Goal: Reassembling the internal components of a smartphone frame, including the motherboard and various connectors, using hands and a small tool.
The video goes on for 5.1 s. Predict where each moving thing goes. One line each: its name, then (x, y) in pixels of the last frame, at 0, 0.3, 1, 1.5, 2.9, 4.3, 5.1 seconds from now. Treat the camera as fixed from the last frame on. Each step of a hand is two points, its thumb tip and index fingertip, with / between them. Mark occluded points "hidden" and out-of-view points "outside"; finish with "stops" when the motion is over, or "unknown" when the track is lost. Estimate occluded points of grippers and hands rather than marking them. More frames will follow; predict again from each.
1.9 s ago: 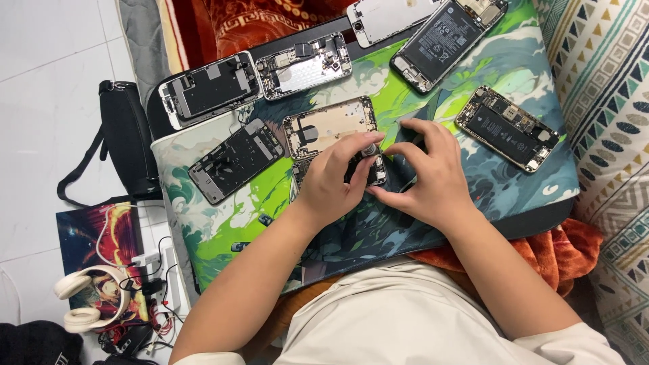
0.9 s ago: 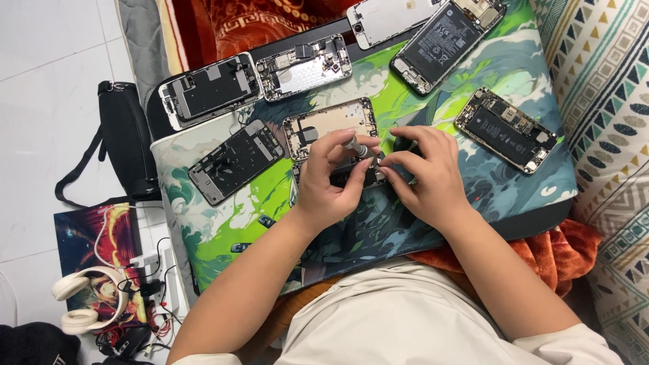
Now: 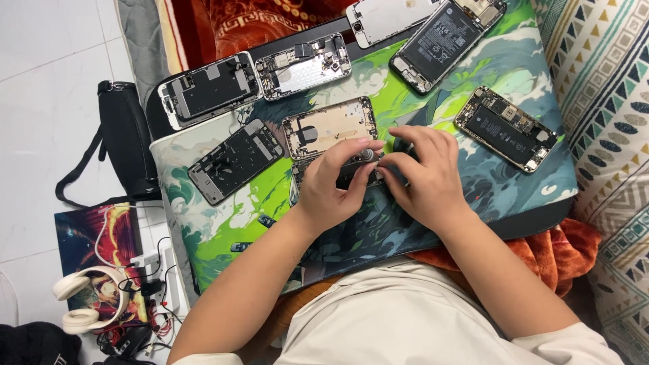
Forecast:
left hand: (373, 160)/(368, 134) (380, 164)/(383, 142) (371, 153)/(371, 128) (374, 154)/(376, 129) (387, 148)/(393, 127) (387, 151)/(389, 131) (380, 151)/(387, 131)
right hand: (380, 162)/(384, 161) (382, 163)/(385, 158) (370, 187)/(389, 155) stops

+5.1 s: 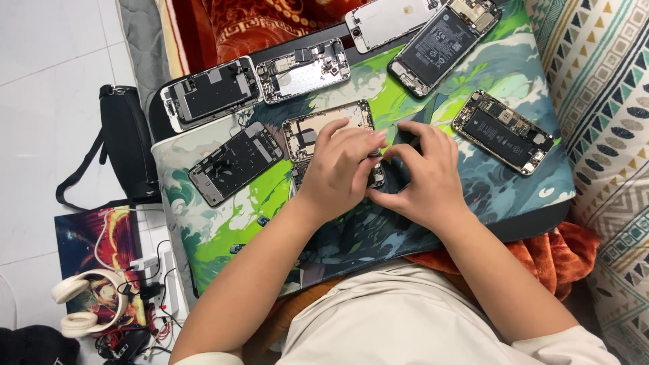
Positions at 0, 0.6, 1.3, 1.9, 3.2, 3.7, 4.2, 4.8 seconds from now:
small silver screwdriver: (374, 153) (315, 116) (314, 119) (299, 115) (301, 116) (309, 119) (314, 122) (353, 144)
left hand: (379, 154)/(386, 134) (323, 126)/(303, 93) (323, 126)/(300, 94) (310, 120)/(273, 91) (314, 124)/(275, 96) (323, 126)/(287, 97) (327, 129)/(297, 101) (366, 154)/(350, 124)
right hand: (366, 186)/(387, 159) (365, 189)/(385, 160) (364, 188)/(384, 160) (336, 138)/(341, 137) (337, 136)/(344, 135) (336, 136)/(343, 135) (338, 136)/(345, 136) (373, 190)/(386, 156)

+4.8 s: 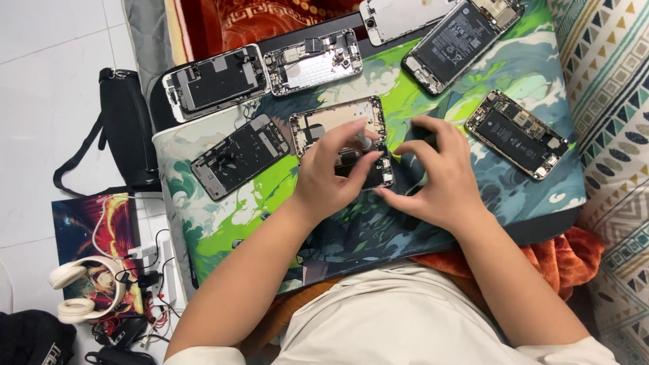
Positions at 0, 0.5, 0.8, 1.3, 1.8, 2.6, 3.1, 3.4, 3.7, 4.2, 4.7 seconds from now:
small silver screwdriver: (364, 141) (380, 150) (383, 152) hidden hidden hidden hidden hidden hidden hidden hidden
left hand: (376, 151)/(363, 119) (389, 157)/(387, 127) (391, 157)/(391, 127) (400, 162)/(407, 141) (393, 165)/(408, 151) (397, 169)/(411, 156) (404, 165)/(411, 150) (406, 165)/(412, 150) (405, 170)/(416, 150) (409, 160)/(414, 145) (395, 162)/(408, 150)

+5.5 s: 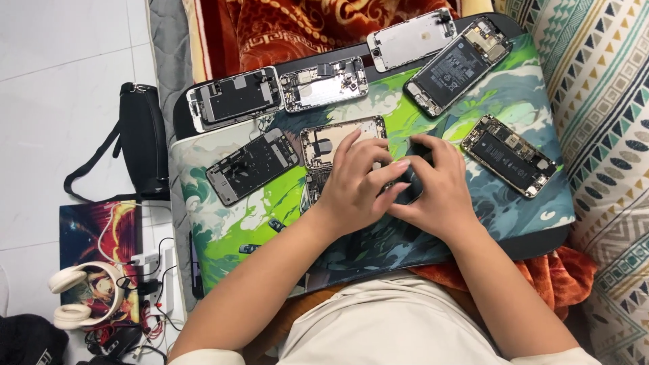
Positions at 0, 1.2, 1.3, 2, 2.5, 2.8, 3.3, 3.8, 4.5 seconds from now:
small silver screwdriver: hidden (336, 126) (338, 128) (357, 137) (359, 137) (359, 138) stops
left hand: (404, 178)/(408, 160) (348, 136)/(329, 103) (352, 139)/(321, 100) (372, 151)/(342, 111) (374, 151)/(344, 111) (375, 152)/(346, 112) (374, 152)/(344, 113) (375, 153)/(347, 114) (377, 155)/(351, 116)
right hand: (384, 194)/(401, 165) (382, 191)/(397, 167) (388, 175)/(395, 165) (387, 168)/(386, 167) (389, 168)/(389, 168) stops

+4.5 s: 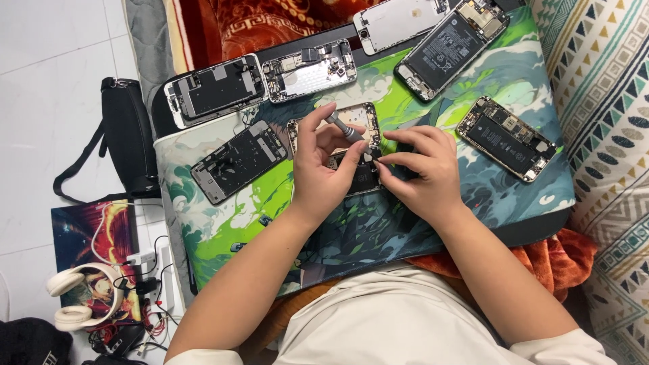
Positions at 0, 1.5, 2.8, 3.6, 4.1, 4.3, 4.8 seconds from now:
small silver screwdriver: (348, 131) (372, 140) hidden hidden (384, 150) (383, 147) hidden
left hand: (364, 145)/(333, 104) (379, 151)/(372, 116) (398, 156)/(411, 140) (399, 154)/(406, 135) (392, 150)/(398, 135) (401, 148)/(395, 123) (393, 155)/(407, 138)
right hand: (379, 158)/(380, 161) (374, 186)/(392, 154) stops

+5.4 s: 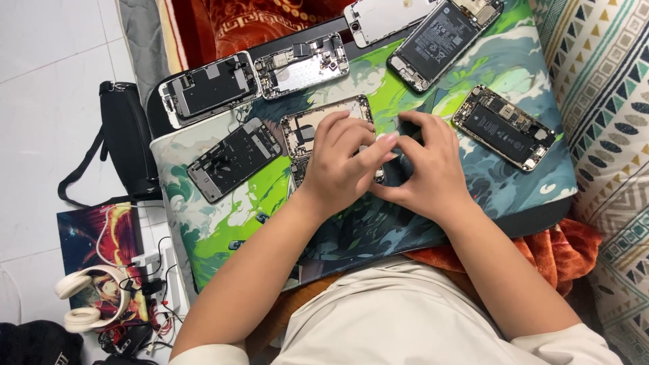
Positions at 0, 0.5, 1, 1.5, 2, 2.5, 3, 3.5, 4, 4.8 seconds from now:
small silver screwdriver: hidden hidden hidden hidden hidden hidden (353, 142) (322, 114) (340, 130) (365, 147)
left hand: (390, 149)/(399, 133) (383, 154)/(393, 137) (397, 150)/(393, 128) (387, 156)/(397, 141) (388, 154)/(394, 143) (383, 152)/(403, 145) (368, 141)/(368, 118) (331, 120)/(315, 89) (354, 143)/(327, 104) (375, 152)/(369, 123)
right hand: (366, 177)/(390, 146) (367, 177)/(387, 147) (368, 178)/(388, 147) (367, 177)/(390, 148) (369, 176)/(389, 148) (367, 176)/(389, 145) (367, 183)/(383, 150) (365, 185)/(382, 152) (368, 160)/(370, 157) (375, 157)/(376, 159)

